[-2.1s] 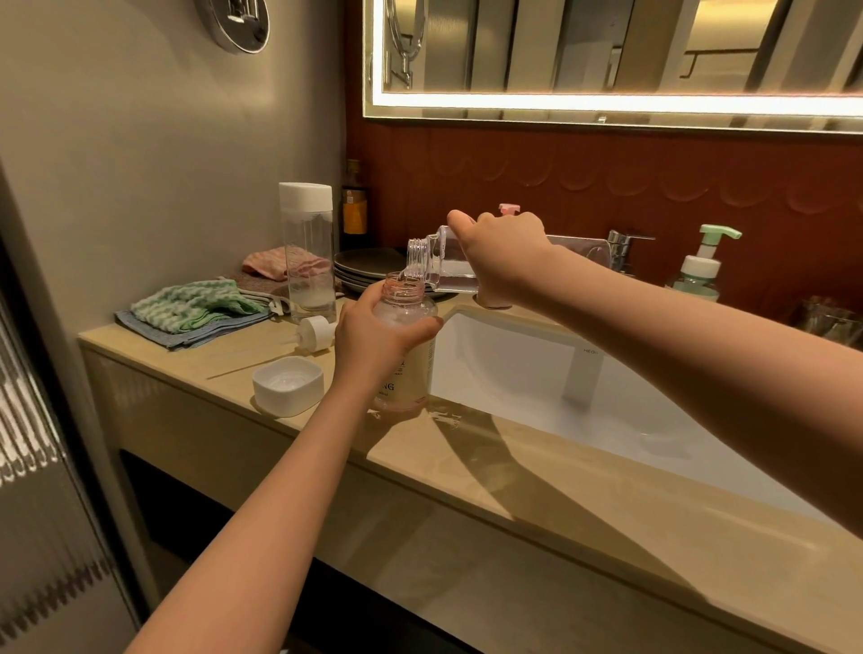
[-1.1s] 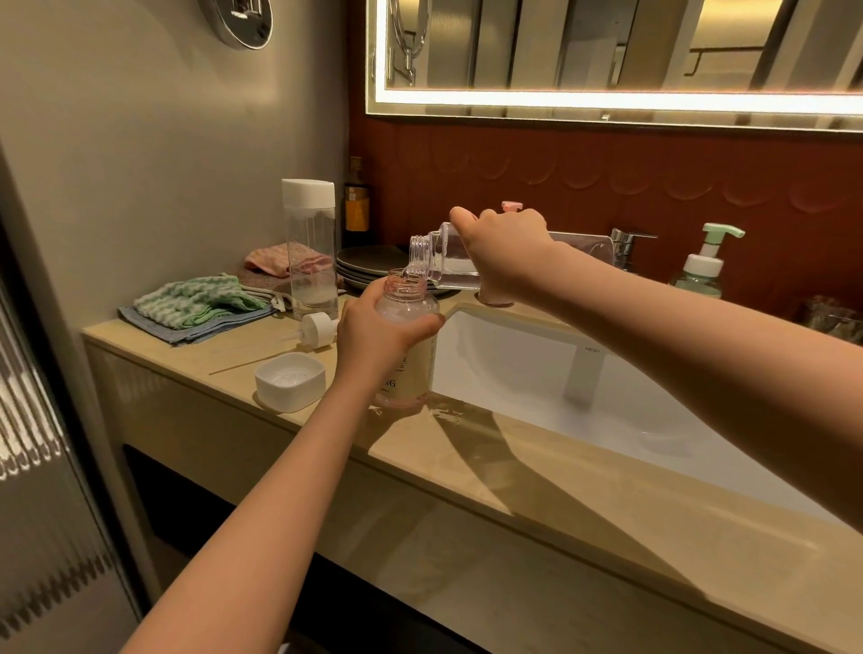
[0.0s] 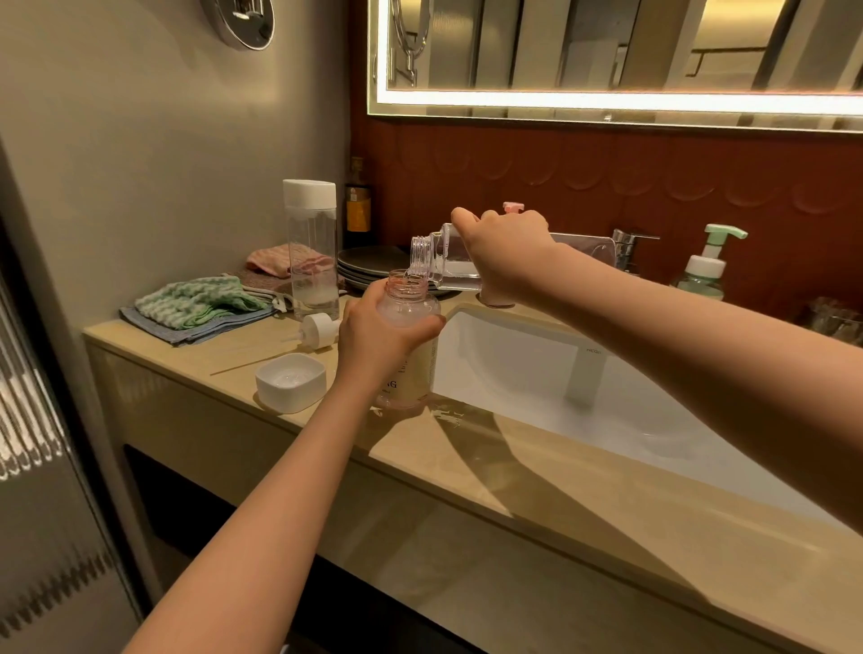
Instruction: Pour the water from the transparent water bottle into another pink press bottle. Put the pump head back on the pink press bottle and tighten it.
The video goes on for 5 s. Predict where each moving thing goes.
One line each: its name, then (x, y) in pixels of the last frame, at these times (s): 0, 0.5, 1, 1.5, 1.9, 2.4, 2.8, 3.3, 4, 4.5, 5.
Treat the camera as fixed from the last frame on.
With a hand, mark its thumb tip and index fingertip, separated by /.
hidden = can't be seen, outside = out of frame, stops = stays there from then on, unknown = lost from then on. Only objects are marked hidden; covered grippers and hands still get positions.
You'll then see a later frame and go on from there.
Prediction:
clear square water bottle: (515, 262) (516, 261) (515, 259) (514, 259) (514, 259) (515, 259) (515, 259) (515, 260) (484, 306) (431, 276) (388, 255)
pink soap bottle: (406, 347) (406, 347) (407, 346) (406, 346) (407, 346) (408, 347) (408, 346) (407, 346) (402, 348) (394, 350) (388, 348)
left hand: (442, 313)/(393, 278) (445, 326)/(392, 279) (442, 329)/(395, 280) (440, 327)/(394, 280) (441, 329)/(397, 281) (440, 328)/(392, 279) (439, 328)/(392, 276) (438, 327)/(391, 276) (442, 334)/(401, 280) (419, 346)/(411, 290) (410, 348)/(403, 285)
right hand: (493, 276)/(463, 220) (494, 281)/(464, 225) (490, 279)/(463, 224) (490, 281)/(464, 226) (494, 277)/(467, 223) (495, 276)/(464, 222) (496, 275)/(466, 224) (493, 278)/(462, 223) (460, 326)/(472, 271) (405, 282)/(436, 246) (363, 275)/(400, 247)

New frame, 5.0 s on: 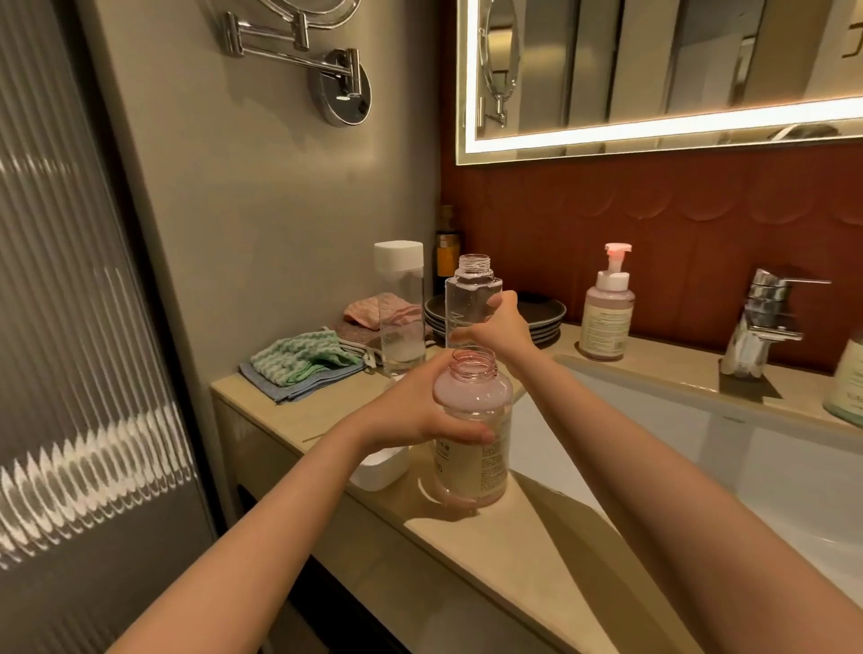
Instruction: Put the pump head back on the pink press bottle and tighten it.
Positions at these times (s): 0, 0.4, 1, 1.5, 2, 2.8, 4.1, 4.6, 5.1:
pink soap bottle: (472, 430) (470, 432) (471, 443) (456, 418) stops
pink pump head with tube: hidden hidden hidden hidden (405, 342) (382, 200) (453, 332) stops
left hand: (496, 434)/(489, 356) (490, 437)/(483, 357) (470, 438)/(462, 334) (426, 386)/(420, 347) (416, 364)/(405, 334) (407, 187)/(377, 181) (466, 339)/(457, 303) (457, 352)/(422, 278) (496, 342)/(450, 270)
right hand: (448, 337)/(487, 303) (455, 324)/(509, 303) (461, 460)/(472, 367) (419, 416)/(454, 368) (420, 411)/(455, 363) (419, 407)/(460, 362) (426, 409)/(463, 359) (426, 410)/(462, 361) (426, 410)/(464, 349)

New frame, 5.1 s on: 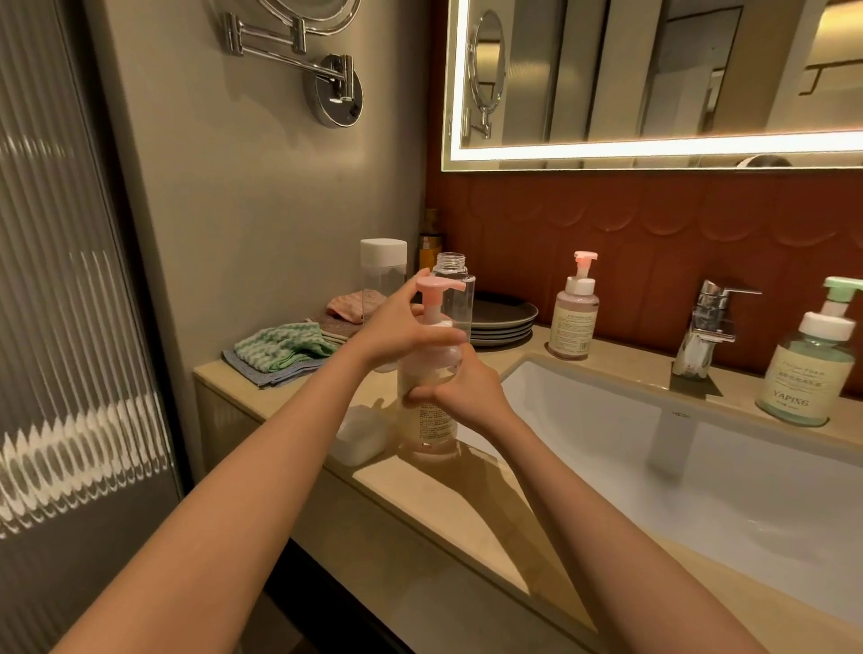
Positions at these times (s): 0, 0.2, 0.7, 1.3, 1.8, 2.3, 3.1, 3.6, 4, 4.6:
clear square water bottle: (453, 312) (453, 312) (453, 312) (453, 312) (453, 312) (453, 312) (453, 312) (453, 312) (453, 312) (429, 340)
white square bottle cap: (360, 436) (360, 436) (360, 436) (360, 436) (360, 436) (360, 436) (360, 436) (360, 436) (360, 436) (365, 346)
pink soap bottle: (430, 394) (430, 392) (430, 392) (433, 393) (568, 362) (631, 343) (641, 332) stops
pink pump head with tube: (434, 321) (432, 321) (432, 320) (436, 320) (572, 294) (644, 290) (651, 287) stops
left hand: (470, 332)/(432, 266) (445, 337)/(411, 267) (445, 336)/(419, 267) (466, 342)/(432, 292) (555, 307)/(503, 297) (624, 303)/(630, 307) (629, 308)/(630, 317) (550, 299)/(551, 313) (409, 362)/(407, 353) (388, 345)/(364, 330)
right hand: (404, 393)/(442, 340) (404, 392)/(439, 348) (403, 395)/(439, 349) (404, 395)/(439, 350) (533, 356)/(575, 327) (607, 331)/(647, 325) (613, 342)/(673, 323) (536, 346)/(567, 319) (428, 328)/(486, 302) (402, 331)/(435, 323)

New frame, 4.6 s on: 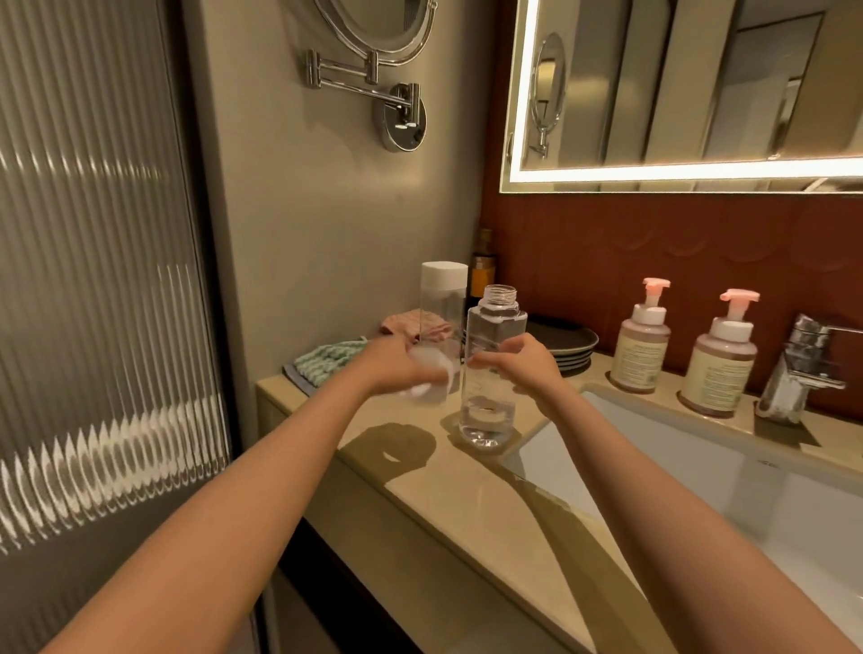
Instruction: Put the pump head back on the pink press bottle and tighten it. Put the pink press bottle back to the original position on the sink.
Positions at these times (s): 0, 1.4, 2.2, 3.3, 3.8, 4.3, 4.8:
clear square water bottle: (492, 369) (474, 377) (475, 377) (476, 377) (475, 377) (477, 383) (496, 356)
white square bottle cap: (429, 373) (483, 295) (484, 296) (489, 297) (483, 300) (484, 303) (502, 290)
left hand: (451, 372)/(425, 355) (515, 282)/(490, 282) (531, 285)/(506, 273) (538, 272)/(532, 284) (513, 301)/(492, 281) (471, 309)/(519, 291) (490, 297)/(533, 274)
right hand: (463, 358)/(495, 349) (447, 367)/(480, 342) (448, 371)/(485, 346) (448, 370)/(485, 349) (456, 370)/(484, 349) (453, 380)/(480, 350) (472, 359)/(505, 333)

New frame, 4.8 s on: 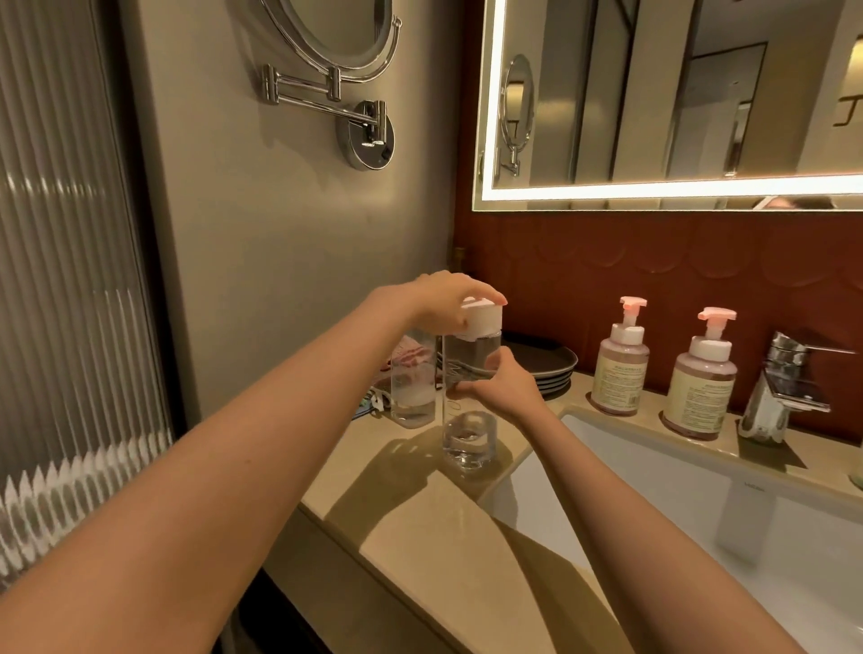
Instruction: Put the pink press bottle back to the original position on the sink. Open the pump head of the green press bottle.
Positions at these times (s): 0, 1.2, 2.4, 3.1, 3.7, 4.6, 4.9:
clear square water bottle: (471, 388) (449, 352) hidden hidden hidden hidden hidden
white square bottle cap: (475, 317) (454, 298) hidden hidden hidden hidden hidden
left hand: (463, 324)/(508, 298) (479, 302)/(489, 275) outside outside outside unknown
right hand: (446, 390)/(481, 360) (466, 363)/(488, 341) outside outside outside outside outside

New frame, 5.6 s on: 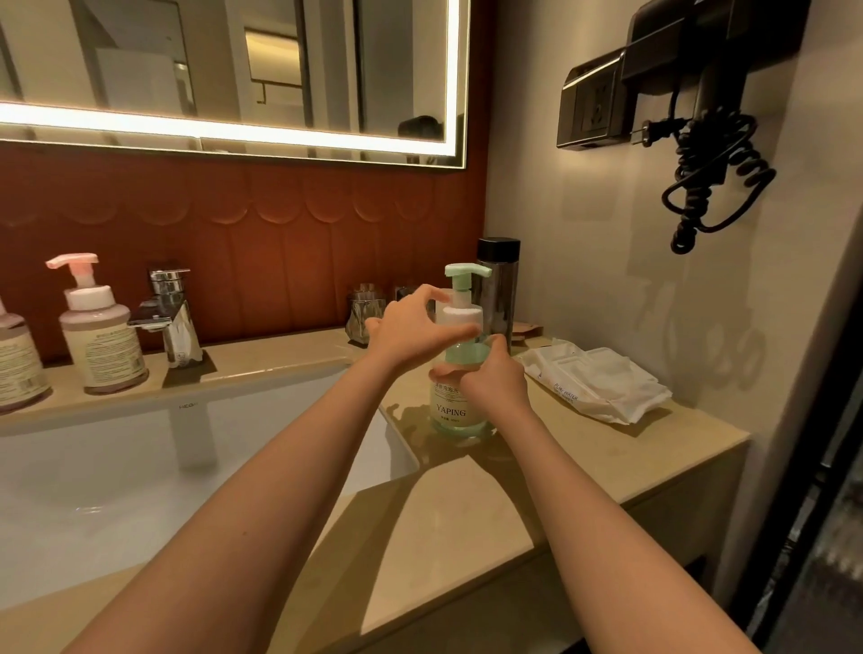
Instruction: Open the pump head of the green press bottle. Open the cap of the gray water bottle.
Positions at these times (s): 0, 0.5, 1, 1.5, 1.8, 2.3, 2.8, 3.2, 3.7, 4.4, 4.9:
green soap bottle: (460, 387) (459, 379) (465, 381) (464, 375) (450, 373) (443, 379) stops
green pump head with tube: (461, 306) (446, 238) (414, 298) hidden hidden hidden hidden hidden (473, 359) stops
gray water bottle with black cap: (496, 294) (496, 294) (496, 294) (496, 294) (496, 294) (496, 294) (498, 300) (509, 319) (550, 356) (567, 363) (561, 361)
left hand: (479, 317)/(450, 296) (468, 239)/(437, 230) (427, 314)/(408, 308) (433, 360)/(433, 347) (418, 343)/(419, 319) (425, 295)/(441, 282) (438, 277)/(454, 268) (458, 230)/(473, 217) (577, 273)/(566, 256) (645, 233)/(572, 235) (602, 256)/(546, 257)
right hand: (435, 368)/(479, 341) (432, 369)/(480, 342) (437, 372)/(477, 339) (440, 367)/(476, 331) (424, 372)/(459, 330) (486, 308)/(524, 277) (477, 278)/(521, 268) (485, 294)/(526, 278) (521, 331)/(557, 295) (543, 330)/(588, 304) (526, 335)/(578, 309)

